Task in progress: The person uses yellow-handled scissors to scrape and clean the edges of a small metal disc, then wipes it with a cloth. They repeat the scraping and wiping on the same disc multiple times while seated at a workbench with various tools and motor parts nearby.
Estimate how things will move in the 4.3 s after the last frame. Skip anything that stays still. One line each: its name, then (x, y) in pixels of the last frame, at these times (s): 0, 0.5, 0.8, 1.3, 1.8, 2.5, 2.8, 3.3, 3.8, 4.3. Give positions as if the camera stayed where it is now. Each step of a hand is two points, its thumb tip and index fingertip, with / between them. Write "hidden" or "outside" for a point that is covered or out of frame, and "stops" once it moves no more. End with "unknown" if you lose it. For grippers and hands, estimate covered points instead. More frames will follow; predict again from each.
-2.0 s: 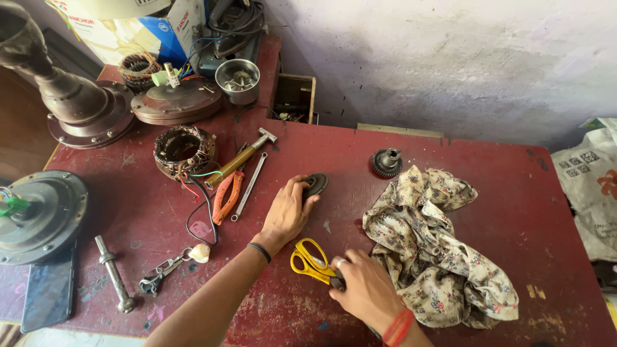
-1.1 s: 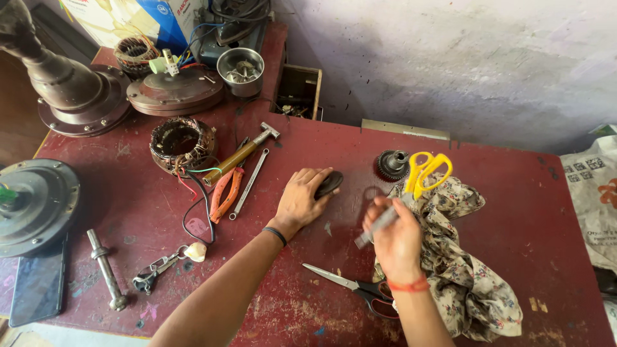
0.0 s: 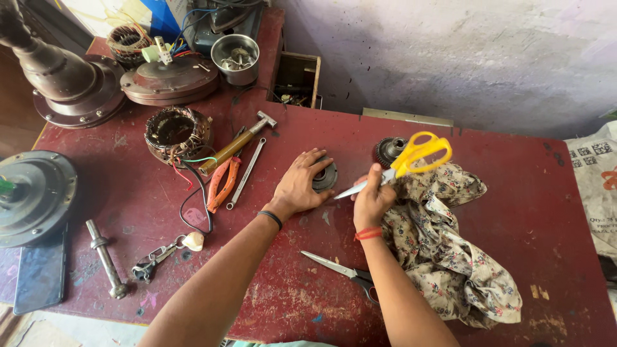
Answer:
yellow-handled scissors: (394, 173) (391, 162) (390, 163) (395, 180) (396, 180) (391, 199) (390, 187) (398, 184) (393, 183) (390, 198)
right hand: (373, 165)/(358, 182) (356, 154)/(356, 158) (343, 161)/(346, 158) (345, 176)/(346, 177) (347, 173)/(348, 175) (344, 186)/(349, 185) (347, 173)/(350, 174) (348, 174)/(348, 174) (344, 183)/(344, 183) (343, 184)/(343, 185)

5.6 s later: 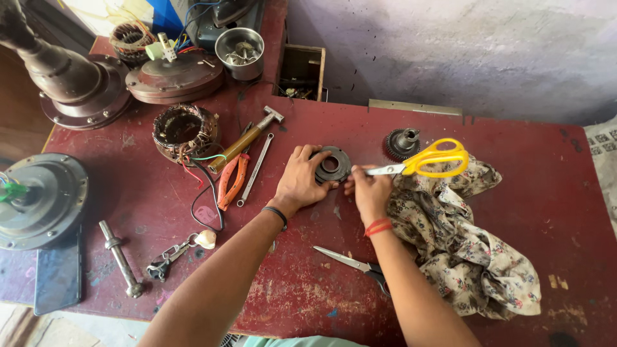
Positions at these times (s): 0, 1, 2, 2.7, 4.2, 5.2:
yellow-handled scissors: (406, 168) (427, 192) (409, 195) (463, 224) (414, 153) (418, 167)
small dark metal disc: (331, 165) (333, 165) (322, 159) (331, 167) (336, 176) (338, 177)
left hand: (332, 184)/(327, 152) (337, 184)/(330, 162) (322, 153)/(311, 162) (341, 169)/(337, 156) (340, 180)/(340, 164) (339, 181)/(340, 164)
right hand: (354, 168)/(353, 169) (369, 172)/(369, 173) (355, 179)/(356, 172) (401, 221)/(401, 218) (356, 160)/(360, 169) (356, 168)/(357, 180)

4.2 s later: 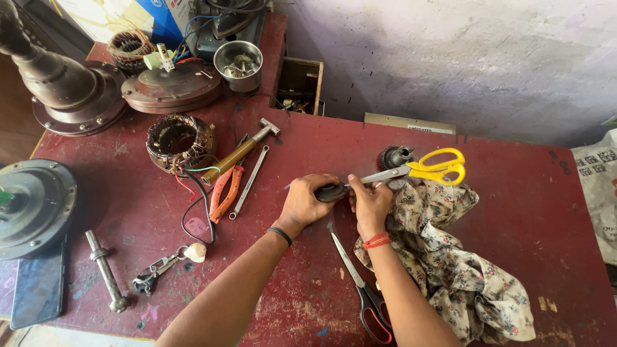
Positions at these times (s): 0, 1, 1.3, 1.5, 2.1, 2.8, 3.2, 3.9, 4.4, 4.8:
yellow-handled scissors: (410, 171) (413, 185) (412, 182) (408, 187) (409, 178) (403, 179) (403, 190) (407, 180) (404, 181) (409, 177)
right hand: (351, 176)/(356, 185) (352, 184)/(352, 196) (354, 183)/(354, 193) (350, 187)/(352, 199) (351, 182)/(354, 195) (341, 186)/(348, 198) (344, 189)/(348, 203) (349, 186)/(351, 198) stops

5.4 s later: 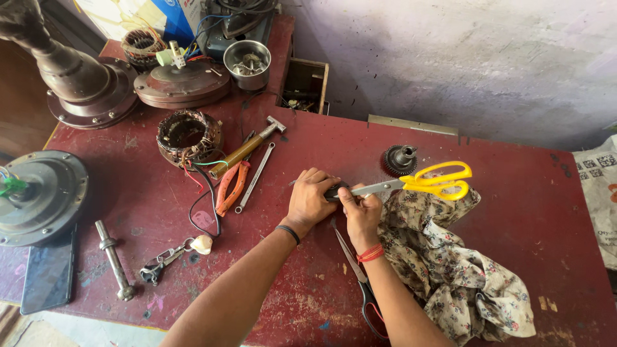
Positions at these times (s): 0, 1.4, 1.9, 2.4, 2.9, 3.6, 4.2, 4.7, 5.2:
yellow-handled scissors: (403, 183) (418, 171) (410, 178) (408, 180) (412, 184) (417, 194) (410, 191) (469, 211) (453, 224)
right hand: (346, 187)/(349, 201) (356, 181)/(358, 195) (350, 189)/(352, 200) (348, 190)/(348, 201) (346, 193)/(348, 198) (354, 196)/(354, 198) (347, 200)/(346, 199) (400, 189)/(402, 188) (393, 227)/(393, 236)

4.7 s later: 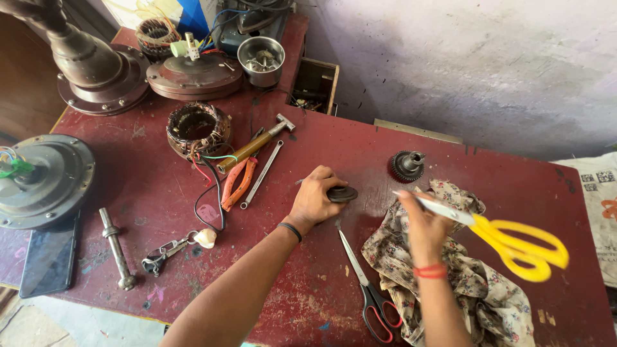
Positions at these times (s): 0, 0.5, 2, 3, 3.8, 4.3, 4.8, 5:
yellow-handled scissors: (472, 221) (455, 233) (459, 211) (423, 198) (405, 229) (423, 214) (411, 187) (401, 188)
small dark metal disc: (341, 194) (344, 196) (342, 189) (338, 199) (339, 180) (350, 175) (342, 151) (347, 149)
floral cloth: (449, 268) (439, 277) (412, 245) stops
left hand: (342, 199)/(344, 185) (342, 202)/(346, 187) (352, 202)/(348, 179) (349, 209)/(347, 191) (350, 197)/(332, 148) (356, 180)/(359, 170) (352, 156)/(352, 145) (353, 151)/(356, 138)
right hand: (404, 194)/(406, 194) (395, 232)/(394, 241) (407, 230)/(399, 235) (374, 196)/(369, 192) (357, 205)/(359, 197) (378, 185)/(375, 180) (371, 155)/(369, 151) (370, 152)/(370, 145)

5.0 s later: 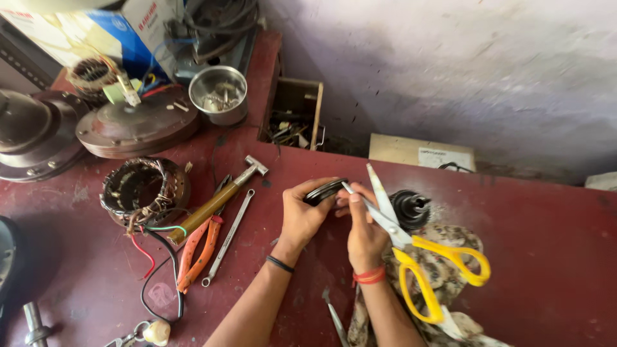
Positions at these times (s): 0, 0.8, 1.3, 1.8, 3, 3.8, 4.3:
yellow-handled scissors: (403, 242) (392, 221) (395, 216) (378, 233) (396, 203) stops
small dark metal disc: (326, 191) (320, 176) (320, 179) (317, 188) stops
left hand: (335, 193)/(336, 176) (326, 180)/(330, 166) (327, 180)/(328, 166) (326, 193)/(328, 169) (328, 186)/(329, 167) (329, 185)/(327, 169) (328, 186)/(322, 163)
right hand: (356, 195)/(355, 183) (340, 181)/(342, 176) (343, 177)/(342, 179) (324, 196)/(324, 194) (338, 179)/(334, 189) (345, 174)/(343, 182) (347, 173)/(345, 181)

